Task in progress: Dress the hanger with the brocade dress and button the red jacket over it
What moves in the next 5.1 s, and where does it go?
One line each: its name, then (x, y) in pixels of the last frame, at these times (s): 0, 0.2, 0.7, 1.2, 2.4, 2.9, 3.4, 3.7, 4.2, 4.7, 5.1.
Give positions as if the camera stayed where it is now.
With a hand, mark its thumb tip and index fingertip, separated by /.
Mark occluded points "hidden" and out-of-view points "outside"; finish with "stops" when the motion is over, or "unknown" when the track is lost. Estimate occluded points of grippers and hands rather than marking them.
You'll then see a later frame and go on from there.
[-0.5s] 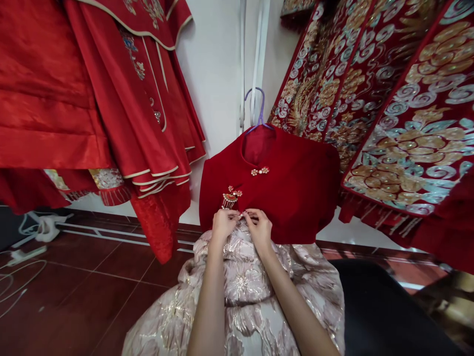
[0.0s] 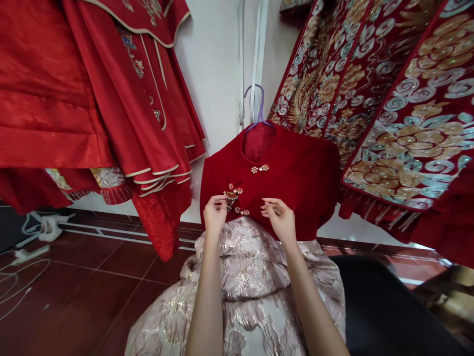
red velvet jacket: (271, 183) (271, 183) (271, 183) (271, 182) (271, 184) (273, 184) (275, 184) (274, 182) (273, 183) (266, 157) (266, 157)
left hand: (224, 203)/(226, 199) (232, 210)/(236, 207) (242, 217)/(241, 214) (242, 215)/(243, 215) (238, 189)/(240, 189) (265, 170)/(264, 166) (264, 172)/(263, 170) (262, 168)/(264, 168) (246, 170)/(242, 168) (230, 171)/(206, 153) (210, 158)/(215, 152)
right hand: (266, 204)/(263, 201) (260, 208)/(257, 206) (253, 217)/(250, 210) (251, 215)/(249, 213) (257, 224)/(259, 218) (273, 220)/(281, 219) (283, 219)/(291, 218) (278, 228)/(281, 224) (253, 159)/(262, 152) (296, 152)/(308, 149) (300, 134)/(315, 140)

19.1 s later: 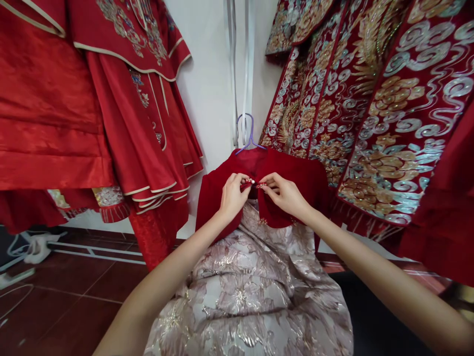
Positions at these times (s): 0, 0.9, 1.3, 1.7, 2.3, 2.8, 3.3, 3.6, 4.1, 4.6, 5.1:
red velvet jacket: (264, 188) (263, 188) (263, 189) (264, 188) (265, 188) (265, 190) (267, 190) (267, 191) (269, 195) (268, 199) (264, 200)
left hand: (248, 186)/(251, 181) (247, 189)/(247, 184) (249, 189)/(250, 185) (253, 187)/(253, 185) (252, 187)/(255, 183) (284, 221)/(278, 216) (328, 244)/(323, 239) (315, 245)/(312, 241) (322, 265)/(316, 287) (272, 232)/(269, 222) (234, 207)/(239, 203)
right hand: (264, 188)/(262, 184) (259, 187)/(253, 184) (258, 185)/(252, 182) (258, 185)/(254, 179) (256, 191)/(259, 175) (296, 212)/(291, 204) (337, 215)/(332, 210) (323, 222)/(319, 217) (319, 223)/(314, 218) (298, 229)/(293, 224) (249, 216)/(249, 205)

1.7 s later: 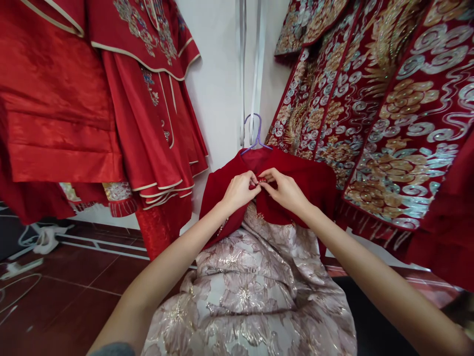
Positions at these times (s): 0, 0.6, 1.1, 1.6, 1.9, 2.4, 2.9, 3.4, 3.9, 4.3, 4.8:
red velvet jacket: (270, 188) (271, 187) (271, 189) (272, 190) (272, 191) (275, 194) (273, 199) (270, 200) stops
left hand: (259, 187)/(258, 184) (258, 186)/(261, 182) (289, 221)/(283, 216) (333, 246)/(327, 240) (319, 246)/(316, 242) (327, 266)/(319, 287) (276, 231)/(274, 221) (240, 205)/(244, 202) (266, 225)/(265, 211) (252, 215)/(252, 206) (241, 214)/(234, 208)
right hand: (264, 184)/(260, 179) (262, 190)/(265, 174) (302, 213)/(296, 204) (343, 216)/(338, 212) (329, 223)/(324, 218) (324, 224)/(320, 219) (303, 229)/(299, 224) (254, 214)/(254, 204) (273, 222)/(273, 212) (265, 222)/(260, 212) (246, 207)/(242, 202)

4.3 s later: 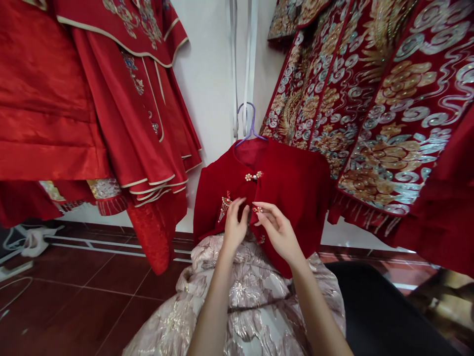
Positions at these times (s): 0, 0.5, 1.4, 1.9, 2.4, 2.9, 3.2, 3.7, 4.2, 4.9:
left hand: (247, 208)/(247, 199) (236, 208)/(229, 202) (233, 204)/(230, 195) (234, 199)/(233, 195) (232, 201)/(232, 196) (226, 223)/(227, 217) (234, 224)/(235, 220) (235, 227)/(236, 221) (236, 224)/(236, 220) (233, 222)/(234, 217)
right hand: (260, 215)/(255, 205) (240, 200)/(237, 195) (239, 200)/(234, 196) (239, 197)/(234, 193) (240, 196)/(237, 193) (260, 222)/(257, 219) (252, 226)/(251, 221) (243, 223)/(242, 221) stops

